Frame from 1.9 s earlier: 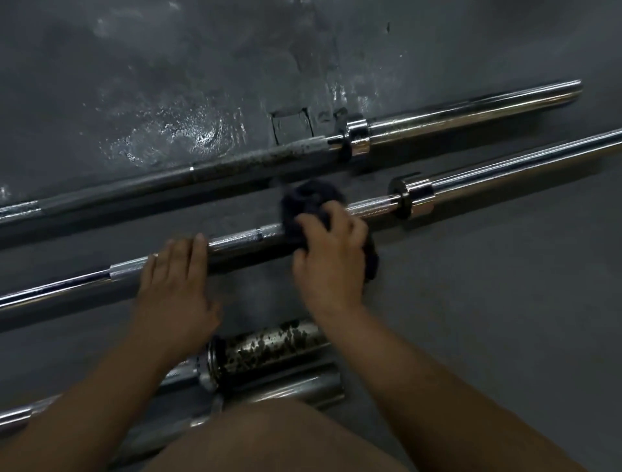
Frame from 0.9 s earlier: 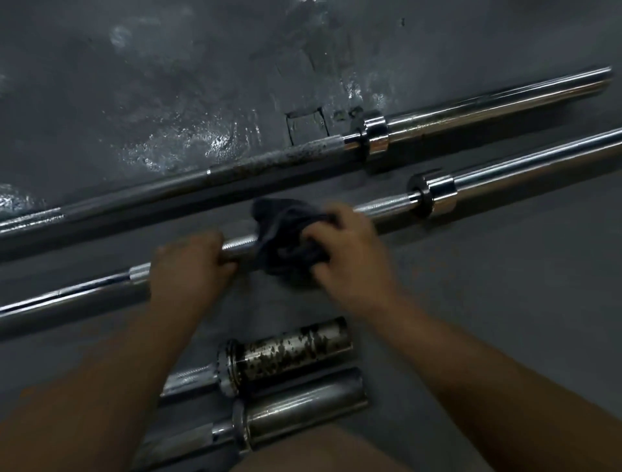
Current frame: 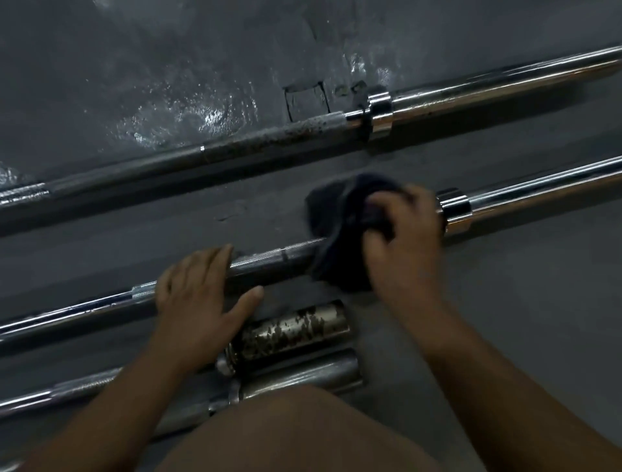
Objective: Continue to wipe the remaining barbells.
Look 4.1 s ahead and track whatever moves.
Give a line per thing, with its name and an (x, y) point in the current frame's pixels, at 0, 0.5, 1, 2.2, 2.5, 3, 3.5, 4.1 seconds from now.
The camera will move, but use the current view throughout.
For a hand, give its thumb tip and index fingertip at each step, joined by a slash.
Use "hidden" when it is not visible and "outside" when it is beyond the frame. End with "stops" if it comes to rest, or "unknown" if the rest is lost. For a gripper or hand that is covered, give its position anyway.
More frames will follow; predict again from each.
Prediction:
dark navy cloth: (355, 229) (406, 219) (338, 206) (351, 200) (321, 196) (357, 173) (317, 179) (233, 234)
long shiny chrome barbell: (284, 255) (285, 261) (270, 199) (274, 216) (259, 212) (270, 206) (269, 203) (282, 237)
left hand: (256, 285)/(229, 249) (250, 295)/(237, 255) (236, 228)/(215, 202) (222, 281)/(211, 213) (225, 265)/(212, 202) (231, 259)/(219, 205) (227, 258)/(221, 201) (235, 308)/(219, 246)
right hand: (372, 232)/(369, 201) (380, 232)/(400, 206) (316, 253)/(324, 209) (353, 236)/(358, 201) (357, 199)/(379, 155) (369, 188)/(392, 140) (320, 217)/(333, 179) (252, 291)/(243, 247)

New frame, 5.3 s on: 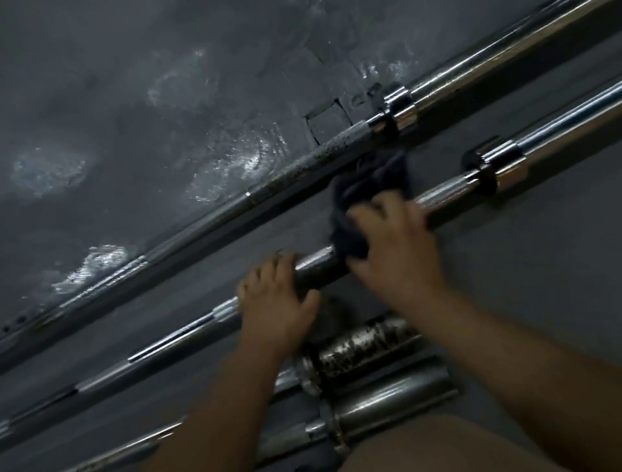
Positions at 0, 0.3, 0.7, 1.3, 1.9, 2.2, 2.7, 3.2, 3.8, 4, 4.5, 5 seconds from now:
dark navy cloth: (367, 195) (427, 197) (389, 183) (363, 194) (339, 239) (320, 215) (338, 187) (371, 215) (352, 259) (411, 221) (376, 220) (372, 227)
long shiny chrome barbell: (332, 254) (330, 249) (322, 235) (319, 228) (320, 250) (316, 215) (311, 214) (324, 237) (330, 251) (335, 259) (313, 214) (327, 244)
left hand: (313, 291)/(295, 256) (308, 296)/(295, 254) (305, 297)/(281, 243) (301, 293)/(272, 229) (305, 306)/(279, 249) (294, 268)/(267, 218) (294, 271)/(261, 213) (308, 303)/(273, 239) (309, 318)/(285, 262) (323, 329)/(288, 263) (289, 261)/(265, 209) (297, 305)/(283, 256)
right hand: (349, 257)/(350, 216) (428, 211)/(450, 172) (411, 203)/(426, 157) (347, 252)/(353, 209) (363, 266)/(360, 214) (317, 271)/(312, 226) (318, 226)/(322, 184) (339, 244)/(350, 217) (347, 257)/(371, 247) (377, 229)/(392, 220) (375, 176)/(387, 131) (349, 234)/(353, 207)

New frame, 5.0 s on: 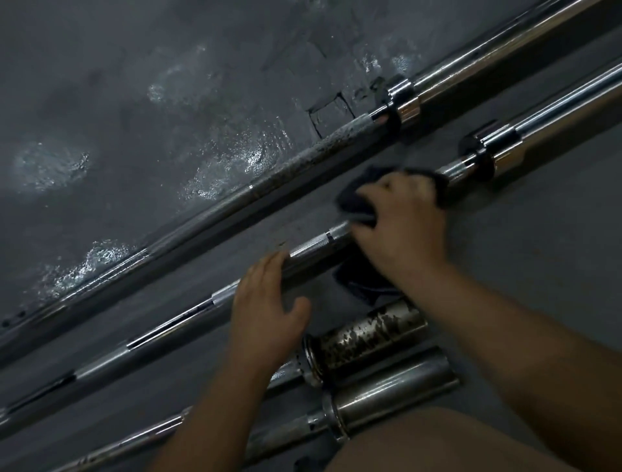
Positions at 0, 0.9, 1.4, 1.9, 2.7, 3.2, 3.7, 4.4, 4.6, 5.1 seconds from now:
dark navy cloth: (374, 219) (399, 211) (389, 250) (313, 250) (337, 198) (335, 212) (346, 244) (341, 240) (337, 210) (372, 192)
long shiny chrome barbell: (329, 236) (310, 200) (330, 238) (328, 231) (316, 218) (313, 200) (326, 231) (328, 235) (319, 217) (317, 210)
left hand: (300, 296)/(286, 249) (288, 259)/(260, 215) (310, 279)/(292, 250) (297, 277)/(284, 259) (293, 261)/(275, 226) (292, 261)/(266, 207) (294, 289)/(280, 251) (311, 287)/(290, 248) (299, 268)/(269, 230) (293, 262)/(274, 221)
right hand: (351, 227)/(356, 200) (337, 227)/(339, 198) (395, 272)/(379, 244) (332, 265)/(311, 237) (338, 235)/(329, 206) (337, 243)/(327, 217) (358, 236)/(349, 207) (315, 273)/(312, 235) (347, 212)/(345, 177) (378, 173)/(387, 155)

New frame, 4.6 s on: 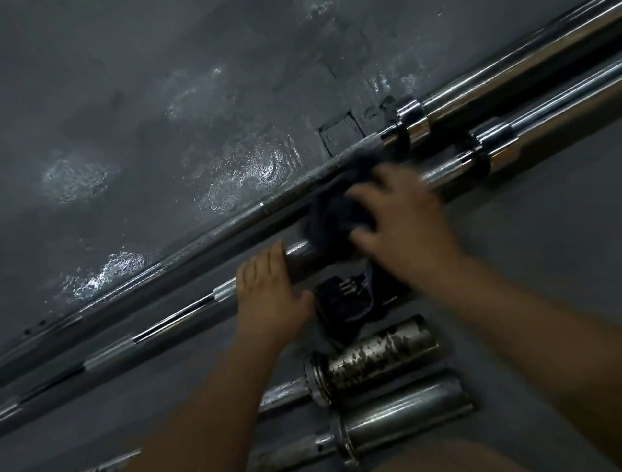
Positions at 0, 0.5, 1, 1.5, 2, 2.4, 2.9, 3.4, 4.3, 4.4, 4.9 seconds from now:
dark navy cloth: (345, 229) (380, 211) (416, 217) (416, 210) (451, 178) (427, 175) (427, 203) (460, 213) (379, 239) (308, 304) (304, 282)
long shiny chrome barbell: (328, 234) (326, 227) (328, 236) (343, 259) (334, 245) (328, 231) (338, 251) (344, 265) (352, 275) (348, 273) (334, 266)
left hand: (307, 285)/(279, 246) (301, 279)/(283, 237) (307, 297)/(282, 243) (300, 328)/(282, 283) (297, 284)/(281, 278) (281, 271)/(266, 268) (311, 312)/(268, 273) (309, 331)/(276, 282) (322, 323)/(298, 294) (305, 328)/(290, 300) (260, 322)/(247, 309)
right hand: (355, 232)/(354, 196) (386, 193)/(396, 174) (432, 206)/(432, 175) (427, 207)/(437, 173) (449, 191)/(479, 151) (427, 183)/(446, 142) (409, 222)/(422, 185) (461, 230)/(475, 188) (367, 260)/(377, 223) (306, 333)/(295, 288) (303, 297)/(299, 256)

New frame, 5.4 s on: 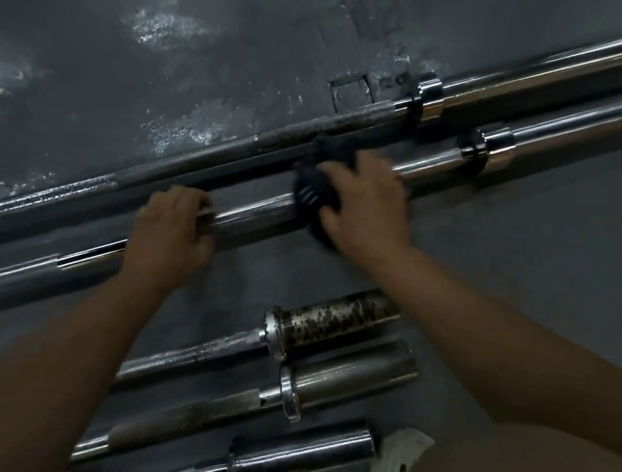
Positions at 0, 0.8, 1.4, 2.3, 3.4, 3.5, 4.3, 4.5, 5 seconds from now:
dark navy cloth: (326, 187) (420, 145) (319, 215) (351, 207) (316, 179) (382, 165) (374, 167) (306, 183) (321, 208)
long shiny chrome barbell: (311, 197) (314, 170) (328, 209) (331, 218) (321, 177) (316, 182) (315, 186) (318, 176) (322, 222)
left hand: (206, 235)/(206, 209) (256, 239)/(233, 174) (288, 262)/(259, 218) (292, 264)/(278, 220) (271, 216)/(261, 175) (269, 236)/(245, 176) (280, 239)/(258, 177) (272, 234)/(266, 177) (262, 283)/(245, 230)
right hand: (324, 206)/(327, 165) (419, 161)/(451, 127) (318, 234)/(319, 192) (328, 245)/(347, 191) (340, 196)/(334, 152) (390, 174)/(401, 132) (387, 173)/(400, 135) (313, 233)/(302, 194) (331, 220)/(320, 186)

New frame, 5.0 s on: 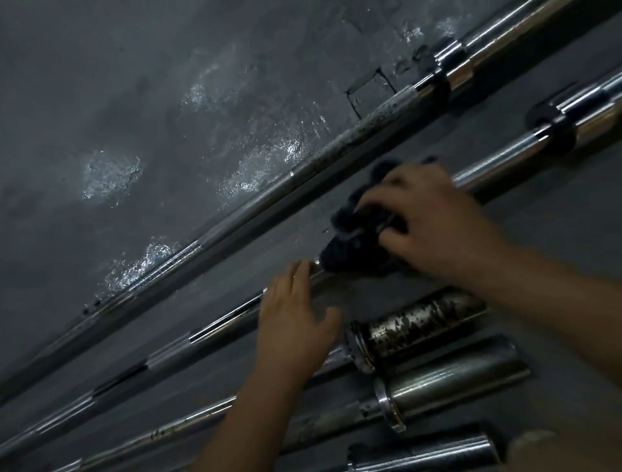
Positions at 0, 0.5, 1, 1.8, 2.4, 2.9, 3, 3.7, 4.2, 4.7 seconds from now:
dark navy cloth: (367, 222) (346, 214) (346, 220) (280, 252) (221, 291) (255, 293) (306, 270) (216, 320) (199, 320) (203, 318)
long shiny chrome barbell: (374, 232) (367, 212) (337, 229) (268, 265) (244, 282) (240, 306) (236, 319) (231, 321) (230, 307) (219, 308)
left hand: (332, 305)/(306, 259) (316, 269)/(300, 244) (257, 311)/(254, 266) (235, 302)/(219, 291) (215, 316)/(210, 300) (216, 338)/(208, 327) (201, 349)/(199, 336) (208, 355)/(183, 348) (206, 342)/(195, 328) (198, 339)/(185, 340)
right hand: (380, 231)/(360, 201) (374, 214)/(361, 185) (387, 226)/(350, 187) (275, 262)/(274, 238) (212, 299)/(228, 271) (252, 292)/(268, 265) (294, 260)/(318, 237) (205, 327)/(213, 304) (192, 345)/(196, 312) (194, 345)/(202, 312)

